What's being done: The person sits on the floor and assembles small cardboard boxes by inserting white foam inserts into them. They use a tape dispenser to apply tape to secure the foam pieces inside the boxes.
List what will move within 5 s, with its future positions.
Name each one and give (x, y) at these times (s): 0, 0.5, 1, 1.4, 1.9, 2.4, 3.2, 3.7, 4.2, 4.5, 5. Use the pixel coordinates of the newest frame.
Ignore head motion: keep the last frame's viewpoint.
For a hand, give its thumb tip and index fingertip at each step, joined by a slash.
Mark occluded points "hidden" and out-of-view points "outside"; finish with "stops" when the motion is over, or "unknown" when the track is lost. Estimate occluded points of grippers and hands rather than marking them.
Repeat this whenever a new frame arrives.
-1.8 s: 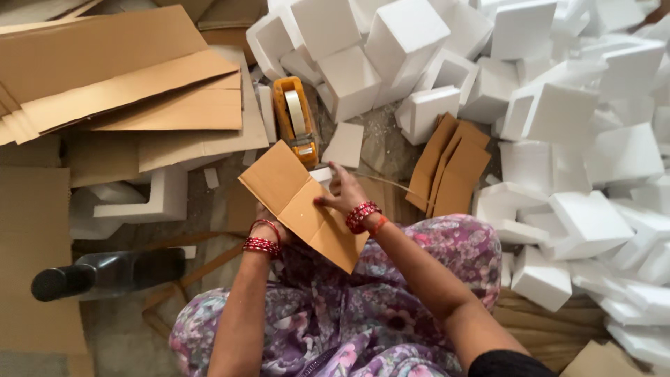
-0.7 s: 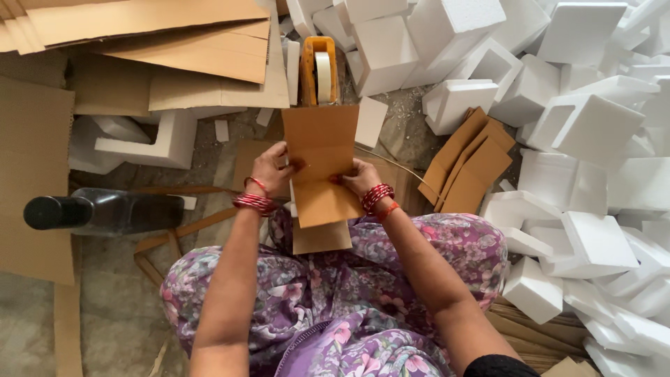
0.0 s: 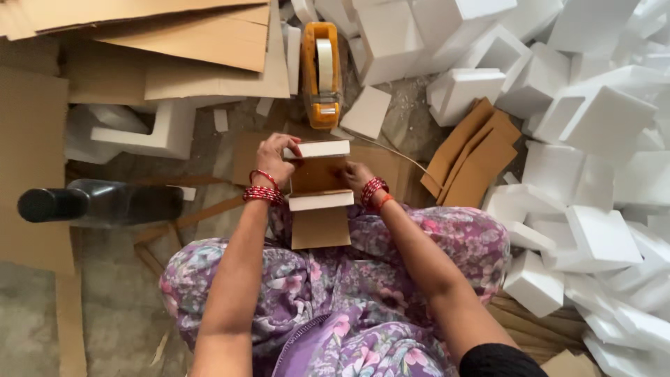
left hand: (291, 166)/(297, 158) (317, 167)/(301, 161) (298, 158)/(298, 153) (299, 164)/(306, 142) (296, 165)/(316, 145) (300, 163)/(317, 144) (301, 156)/(319, 139) (301, 157)/(319, 139) (300, 161)/(321, 141) stops
right hand: (337, 177)/(334, 175) (332, 167)/(340, 174) (338, 168)/(348, 149) (327, 162)/(324, 141) (324, 166)/(322, 144) (336, 131)/(335, 123) (337, 161)/(337, 162) (331, 174)/(333, 174) (337, 156)/(346, 151) (338, 121)/(337, 127) (323, 122)/(324, 129)

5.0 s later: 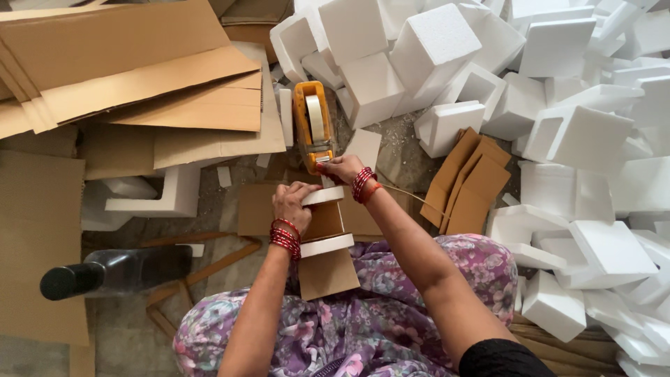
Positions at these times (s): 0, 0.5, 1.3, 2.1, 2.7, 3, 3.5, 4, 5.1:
white U-shaped foam insert: (325, 220) (325, 220) (329, 221) (326, 217) (351, 220) (354, 220) (349, 210) (347, 213) (349, 219)
orange-brown cardboard liner: (325, 220) (326, 220) (330, 222) (326, 218) (348, 221) (351, 220) (337, 215) (336, 218) (348, 220)
tan cardboard wrap strip: (329, 273) (327, 270) (333, 274) (334, 275) (354, 277) (355, 276) (350, 267) stops
left hand: (303, 208)/(320, 187) (304, 208)/(320, 187) (305, 211)/(321, 192) (293, 209)/(303, 187) (334, 207)/(333, 188) (339, 207)/(337, 188) (324, 198)/(330, 180) (320, 202)/(330, 183) (335, 207)/(332, 198)
right hand: (319, 164)/(321, 170) (320, 160)/(323, 169) (329, 189)/(330, 189) (338, 202)/(341, 170) (340, 155)/(341, 156) (331, 151)/(336, 159) (340, 208)/(339, 211) (334, 214)/(335, 217) (324, 163)/(324, 170)

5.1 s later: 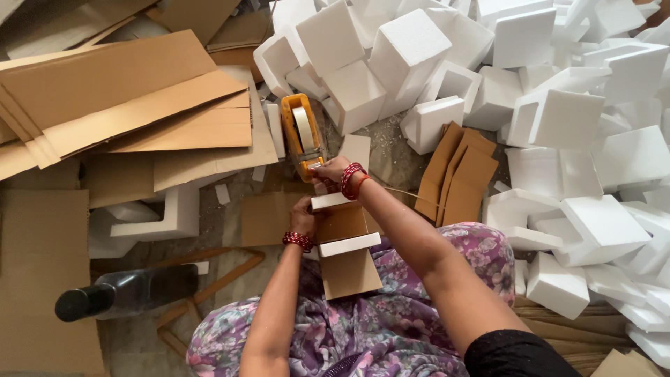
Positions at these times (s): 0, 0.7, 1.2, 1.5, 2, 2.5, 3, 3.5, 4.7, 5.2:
white U-shaped foam insert: (342, 222) (338, 220) (341, 220) (342, 213) (330, 204) (324, 211) (319, 219) (319, 222) stops
orange-brown cardboard liner: (341, 223) (336, 222) (342, 221) (343, 210) (330, 208) (324, 213) (319, 221) (319, 223) stops
tan cardboard wrap strip: (351, 273) (348, 271) (351, 269) (330, 258) (379, 200) (339, 241) (316, 187) (316, 190) stops
left hand: (327, 211)/(324, 204) (325, 206)/(306, 190) (323, 211)/(316, 196) (307, 211)/(297, 205) (326, 217)/(301, 193) (292, 211)/(307, 180) (295, 207)/(314, 188) (295, 209)/(313, 191) (294, 216)/(313, 194) (294, 217)/(310, 197)
right hand: (311, 170)/(312, 177) (332, 192)/(332, 187) (330, 202)/(320, 178) (353, 198)/(357, 185) (339, 205)/(354, 209) (332, 190)/(328, 156) (328, 172)/(325, 169) (320, 163)/(322, 168) (332, 204)/(334, 195) (305, 172)/(308, 176)

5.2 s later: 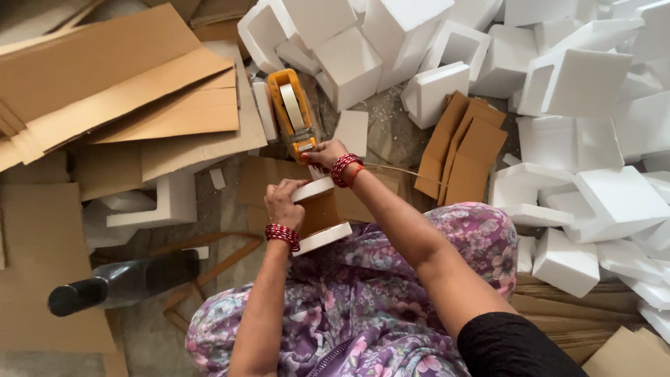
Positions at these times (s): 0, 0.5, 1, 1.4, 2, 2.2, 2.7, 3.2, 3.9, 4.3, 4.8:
white U-shaped foam insert: (317, 214) (319, 214) (318, 208) (324, 208) (337, 202) (337, 202) (338, 200) (342, 201) stops
orange-brown cardboard liner: (319, 214) (321, 215) (320, 209) (325, 210) (336, 204) (334, 204) (327, 206) (331, 204) (342, 205) stops
tan cardboard wrap strip: (313, 180) (314, 182) (312, 175) (315, 177) (346, 235) (346, 235) (341, 236) (343, 236) (350, 235) stops
left hand: (292, 205)/(307, 184) (293, 205)/(307, 184) (289, 201)/(303, 182) (292, 202)/(303, 180) (311, 191)/(309, 172) (315, 191)/(311, 174) (312, 189)/(316, 172) (309, 195)/(319, 174) (327, 195)/(320, 182) stops
right hand: (302, 157)/(306, 161) (318, 177)/(324, 174) (334, 175)/(321, 164) (330, 191)/(331, 171) (310, 134)/(316, 133) (304, 133)/(310, 139) (331, 200)/(331, 204) (332, 202)/(327, 200) (321, 165)/(322, 165) (311, 152)/(313, 159) (308, 155)/(319, 158)

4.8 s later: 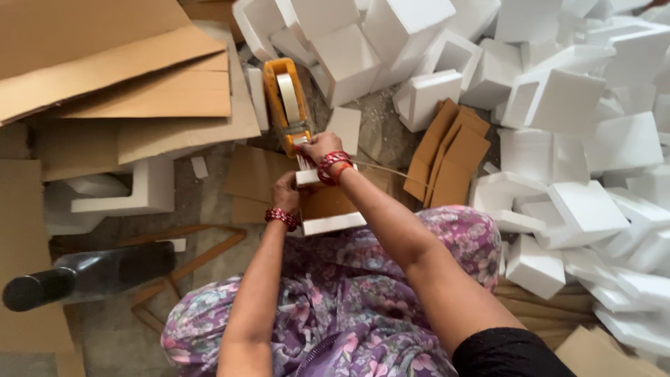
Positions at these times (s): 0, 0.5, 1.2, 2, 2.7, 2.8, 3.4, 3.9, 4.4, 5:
white U-shaped foam insert: (329, 200) (329, 202) (329, 202) (324, 188) (321, 188) (322, 185) (325, 187) (324, 187) (324, 185) (322, 180)
orange-brown cardboard liner: (327, 202) (327, 204) (327, 204) (326, 200) (323, 201) (324, 198) (327, 201) (326, 201) (326, 199) (321, 189)
tan cardboard wrap strip: (333, 231) hidden hidden (313, 165) hidden hidden hidden hidden hidden (321, 159)
left hand: (311, 186)/(307, 175) (313, 184)/(295, 169) (307, 190)/(300, 178) (304, 188)/(300, 168) stops
right hand: (296, 147)/(306, 151) (314, 167)/(319, 165) (324, 192)/(317, 169) (305, 121)/(315, 123) (319, 129)/(320, 126) (319, 123)/(320, 121) (298, 122)/(315, 126) (300, 115)/(306, 122) (301, 120)/(306, 116) (322, 195)/(319, 193)

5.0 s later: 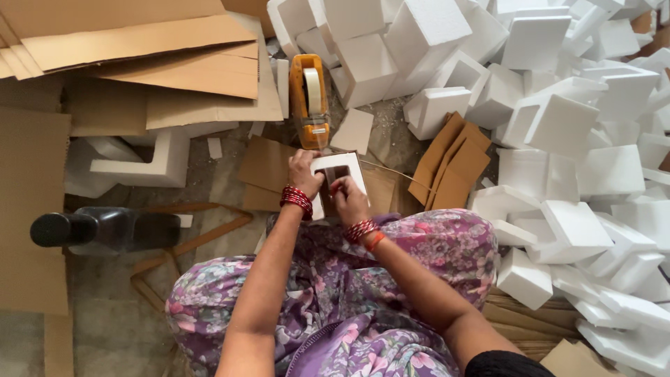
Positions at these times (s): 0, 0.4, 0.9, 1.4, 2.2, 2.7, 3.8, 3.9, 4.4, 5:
white U-shaped foam insert: (337, 173) (339, 176) (335, 178) (336, 178) (337, 192) (338, 191) (343, 229) (343, 229) (335, 215) hidden
orange-brown cardboard liner: (335, 181) (337, 182) (332, 183) (334, 183) (335, 203) (335, 200) (344, 242) (344, 241) (334, 229) hidden
tan cardboard wrap strip: (339, 153) (360, 175) (358, 174) (360, 176) hidden hidden (329, 200) (327, 199) (324, 194) hidden
left hand: (319, 172)/(319, 155) (319, 174)/(317, 159) (320, 174)/(316, 161) (317, 176)/(315, 162) (314, 187)/(315, 172) (318, 189)/(315, 171) (327, 231)/(327, 220) (328, 231)/(329, 221) (316, 221)/(308, 210) (290, 206)/(281, 200)
right hand: (336, 187)/(334, 185) (333, 200)/(332, 191) (323, 183)/(326, 178) (323, 198)/(323, 187) (333, 144)/(335, 144) (315, 139)/(316, 145) (318, 193)/(324, 163) (317, 203)/(324, 166) (335, 184)/(338, 163) (556, 148)/(575, 134)

